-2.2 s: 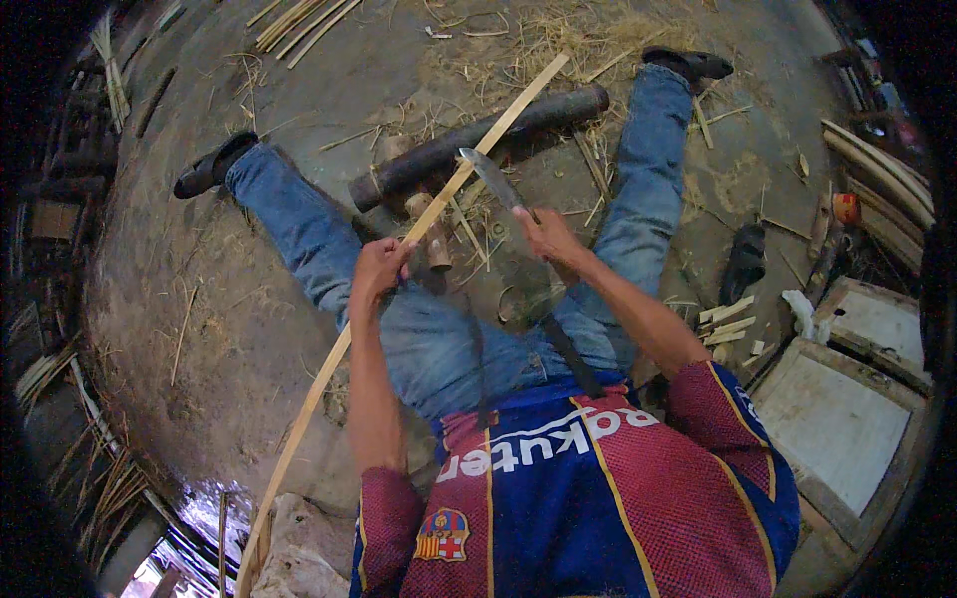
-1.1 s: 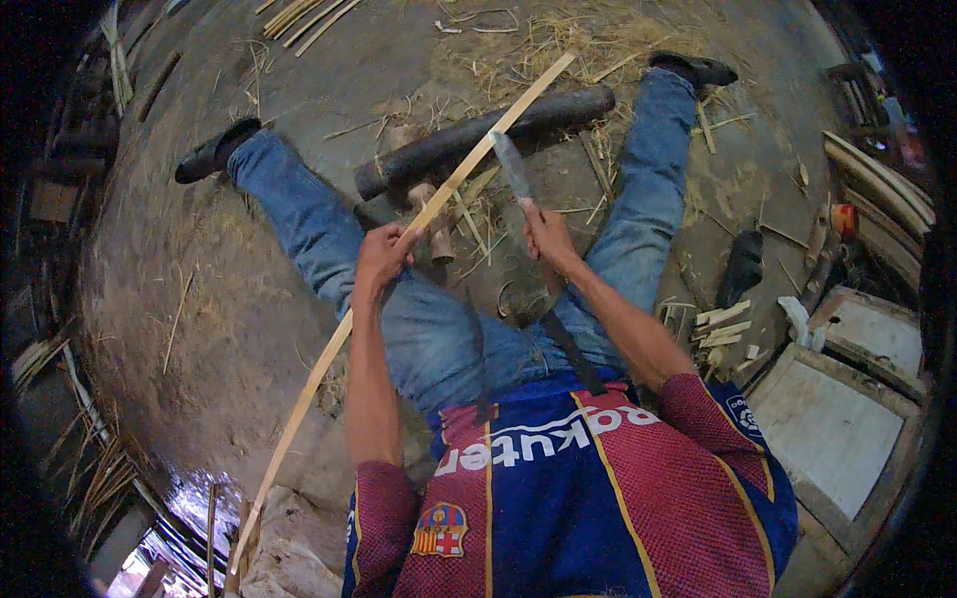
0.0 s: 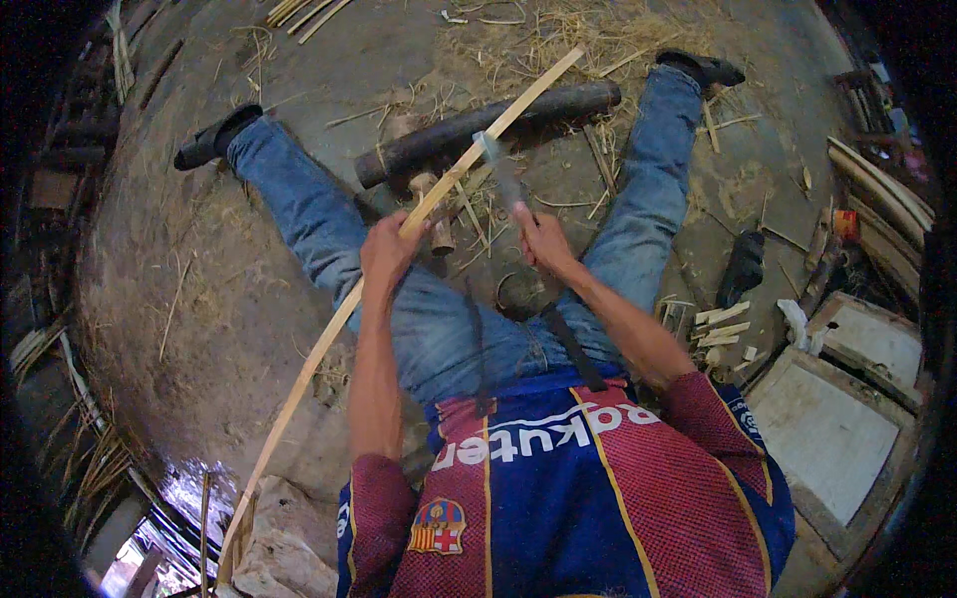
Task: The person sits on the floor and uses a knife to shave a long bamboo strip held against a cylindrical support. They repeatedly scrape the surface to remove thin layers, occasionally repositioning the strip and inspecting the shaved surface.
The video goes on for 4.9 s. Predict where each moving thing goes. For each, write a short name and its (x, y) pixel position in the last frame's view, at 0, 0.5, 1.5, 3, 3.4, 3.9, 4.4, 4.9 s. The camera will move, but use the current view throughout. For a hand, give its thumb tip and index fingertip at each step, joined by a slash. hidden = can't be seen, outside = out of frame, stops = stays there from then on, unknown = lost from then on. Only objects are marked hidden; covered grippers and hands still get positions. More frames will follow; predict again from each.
large knife with wooden handle: (513, 194) (492, 211) (506, 188) (478, 207) (497, 193) (554, 149) (577, 124) (553, 136)
long bamboo strip: (362, 289) (363, 288) (365, 284) (377, 289) (383, 282) (385, 276) (391, 268) (401, 244)
left hand: (427, 225)/(413, 222) (425, 225)/(412, 224) (431, 221)/(411, 219) (432, 221)/(428, 246) (436, 221)/(432, 213) (438, 224)/(434, 214) (426, 224)/(426, 227) (417, 215)/(414, 223)
right hand: (511, 217)/(521, 241) (510, 216)/(517, 247) (509, 207)/(515, 236) (514, 203)/(531, 205) (521, 201)/(542, 212) (561, 168)/(572, 179) (565, 144)/(577, 168) (542, 166)/(559, 175)

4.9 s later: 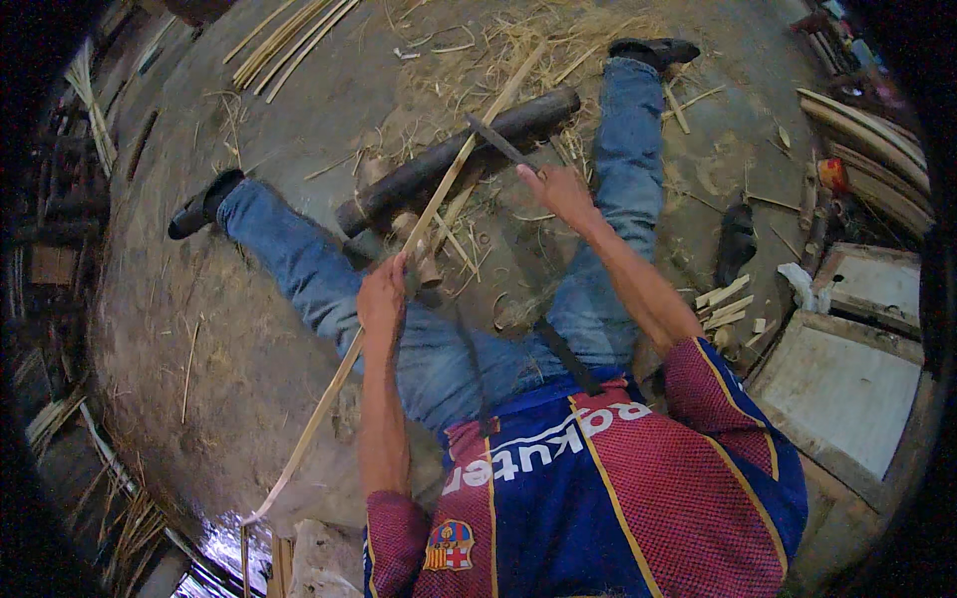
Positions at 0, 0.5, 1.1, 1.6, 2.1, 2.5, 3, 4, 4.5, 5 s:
large knife with wooden handle: (513, 155) (484, 185) (515, 155) (503, 176) (455, 238) (527, 239) (520, 233) stops
long bamboo strip: (389, 287) (372, 314) (369, 291) (375, 282) (375, 282) (369, 284) (352, 272) (357, 137) (405, 145) (406, 119)
left hand: (398, 258)/(399, 265) (355, 341)/(360, 360) (363, 298)/(362, 309) (379, 277)/(374, 285) (380, 277)/(375, 286) (387, 273)/(377, 259) (394, 267)/(382, 238) (390, 283)/(381, 282) stops
right hand: (509, 188)/(528, 191) (499, 200)/(525, 207) (520, 173)/(528, 189) (502, 199)/(517, 221) (477, 240)/(491, 254) (520, 223)/(532, 224) (552, 195)/(556, 172) (581, 162)/(586, 171) (544, 153)/(558, 141) (533, 120)/(544, 103)

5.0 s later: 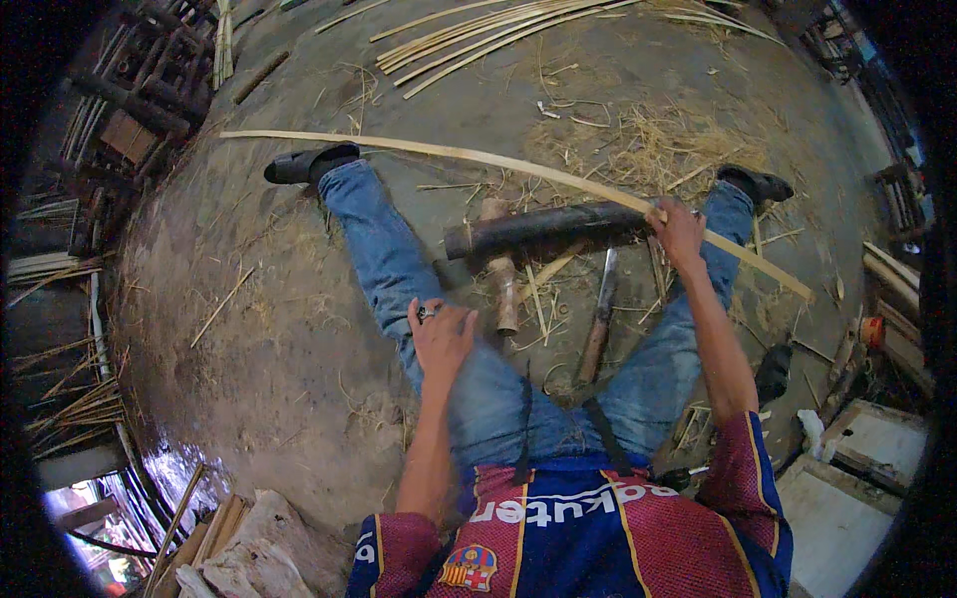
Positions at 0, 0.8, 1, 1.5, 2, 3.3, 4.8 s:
long bamboo strip: (538, 170) (501, 145) (502, 160) (482, 208) (477, 261) (490, 288) (422, 119)
left hand: (472, 315)/(464, 312) (474, 312)/(466, 311) (464, 302)/(459, 302) (383, 216)/(391, 213) (330, 257)/(346, 265) (347, 258)/(366, 258) (376, 307)/(371, 305)
right hand: (647, 218)/(660, 206) (641, 205)/(656, 197) (627, 215)/(642, 204) (660, 290)/(670, 280) (666, 323)/(677, 310) (668, 334)/(679, 321) (557, 221)/(566, 204)

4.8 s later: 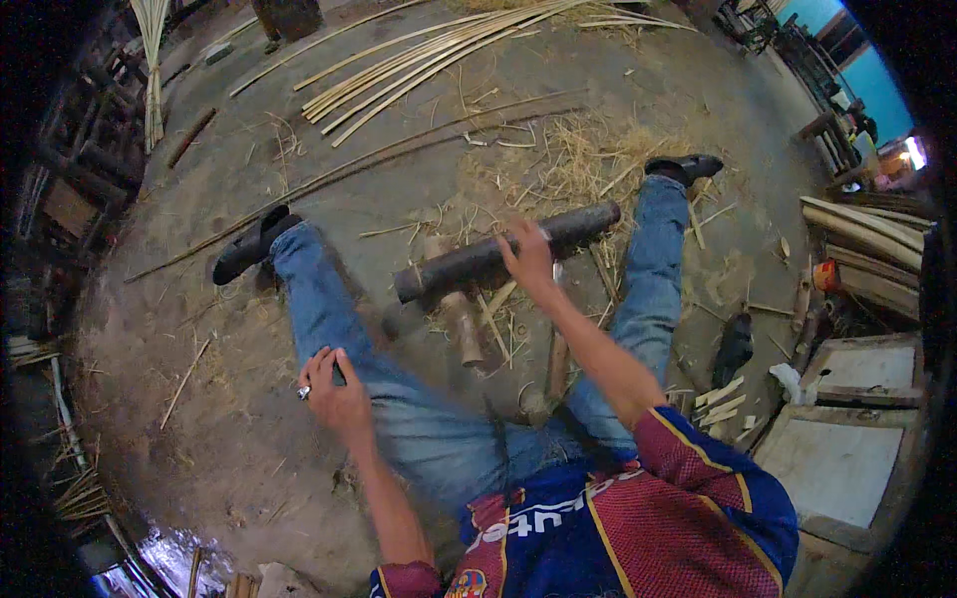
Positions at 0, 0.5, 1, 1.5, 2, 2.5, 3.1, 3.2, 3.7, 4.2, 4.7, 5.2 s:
large knife with wooden handle: (559, 332) (568, 316) (561, 315) (540, 270) (467, 186) (481, 209) (477, 188) (474, 181) (474, 189) (582, 115) (661, 120) (596, 262)
long bamboo strip: (441, 63) (441, 63) (441, 63) (441, 63) (441, 63) (441, 63) (453, 54) (458, 41) (435, 62) (516, 124) (570, 110) (563, 140)
long bamboo strip: (429, 58) (429, 58) (429, 58) (429, 58) (429, 58) (429, 58) (443, 51) (448, 34) (428, 66) (469, 84) (543, 100) (504, 97)
left hand: (339, 358)/(334, 357) (341, 345)/(331, 341) (283, 454)/(272, 444) (293, 390)/(301, 378) (326, 167)/(316, 162) (359, 126)/(332, 112) (390, 103)/(366, 111) (388, 89)/(363, 100) (232, 304)/(222, 311) (276, 403)/(266, 412) (353, 271)/(331, 288) (351, 256)/(326, 243)
right hand: (499, 241)/(506, 223) (525, 333)/(551, 305) (520, 293)/(516, 297) (511, 275)/(522, 273) (475, 241)/(489, 226) (480, 251)/(493, 233) (481, 247)/(496, 229) (479, 243)/(494, 228) (465, 226)/(480, 217) (518, 152)/(524, 155) (596, 124)/(598, 140) (568, 281)/(572, 285)

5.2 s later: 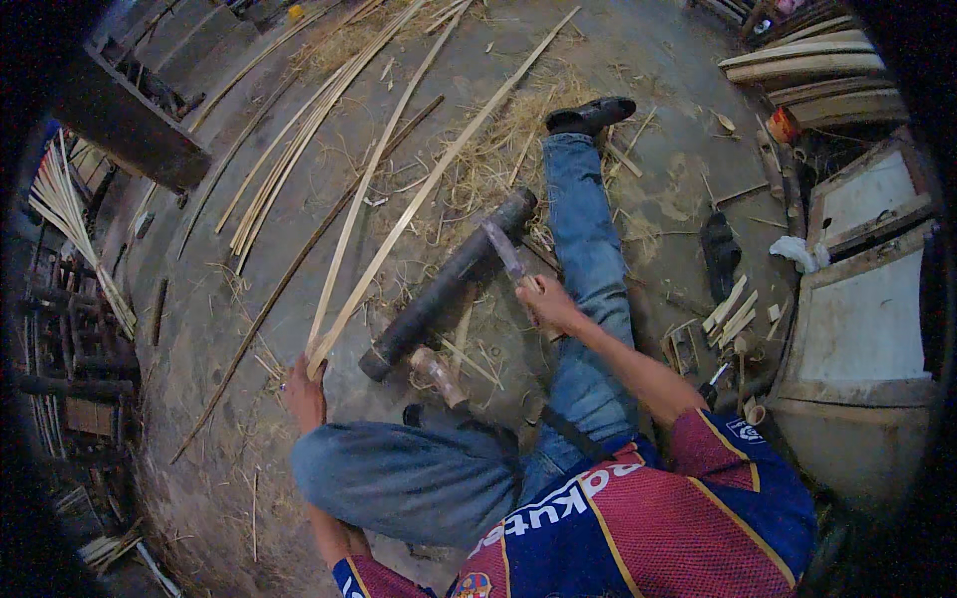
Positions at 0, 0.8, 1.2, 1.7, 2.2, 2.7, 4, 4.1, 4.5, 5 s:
large knife with wooden handle: (517, 272) (514, 292) (514, 269) (529, 255) (523, 270) (499, 248) (487, 298) (476, 280) (482, 310) (472, 327)
long bamboo strip: (434, 176) (452, 237) (443, 266) (443, 266) (432, 228) (427, 239) (424, 266) (422, 272) (420, 287) (413, 310)
long bamboo strip: (374, 161) (333, 267) stops
left hand: (326, 362)/(303, 360) (363, 415)/(365, 417) (239, 465)/(241, 453) (346, 374)/(328, 370) (388, 356)/(369, 362) (401, 365)/(373, 360) (393, 415)/(393, 440) (390, 417)/(390, 443) (387, 445)/(387, 469) (382, 478)/(386, 501)
right hand: (518, 290)/(526, 290) (514, 308)/(528, 305) (512, 298)/(524, 304) (521, 287)/(531, 294) (507, 274)/(517, 275) (478, 245)/(486, 248) (488, 316)/(505, 311) (487, 299)/(512, 297) (494, 319)/(516, 308) (493, 306)/(517, 298)

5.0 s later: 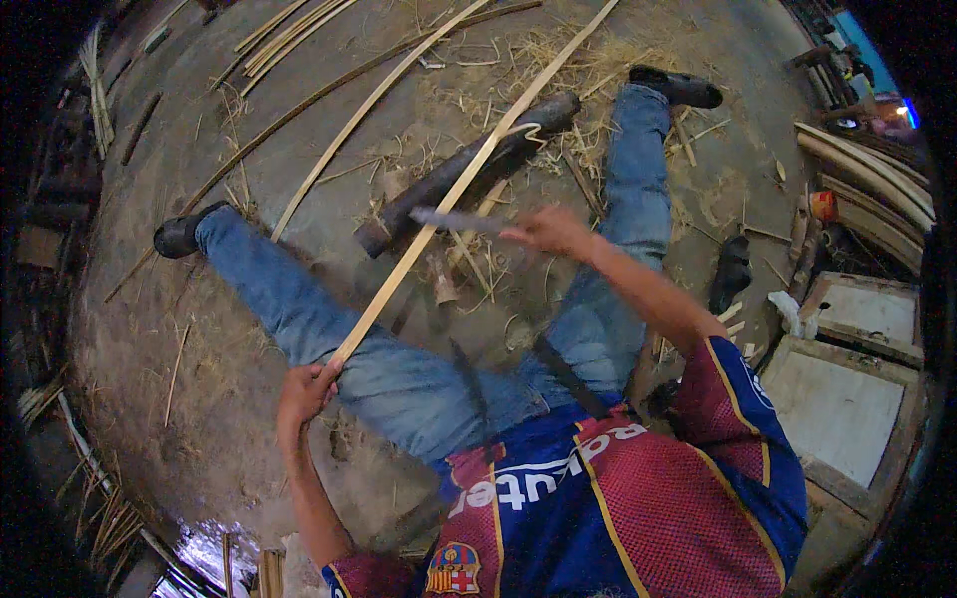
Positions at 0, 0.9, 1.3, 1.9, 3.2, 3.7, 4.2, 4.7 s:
large knife with wooden handle: (486, 226) (465, 241) (525, 172) (491, 201) (443, 294) (560, 165) (559, 215) (463, 277)
long bamboo strip: (468, 175) (491, 154) (467, 173) (488, 160) (481, 178) (479, 179) (521, 115) (489, 145)
left hand: (335, 363)/(330, 392) (358, 313)/(365, 325) (322, 363)/(327, 373) (380, 323)/(370, 336) (362, 353)/(359, 380) (360, 357)/(356, 382) (403, 242)/(394, 271) (374, 221)/(363, 238)
right hand: (520, 213)/(543, 216) (502, 235)/(524, 239) (537, 195)/(551, 203) (493, 230)/(511, 238) (480, 275)/(494, 276) (550, 178)/(559, 197) (548, 212)/(553, 242) (487, 299)/(493, 285)

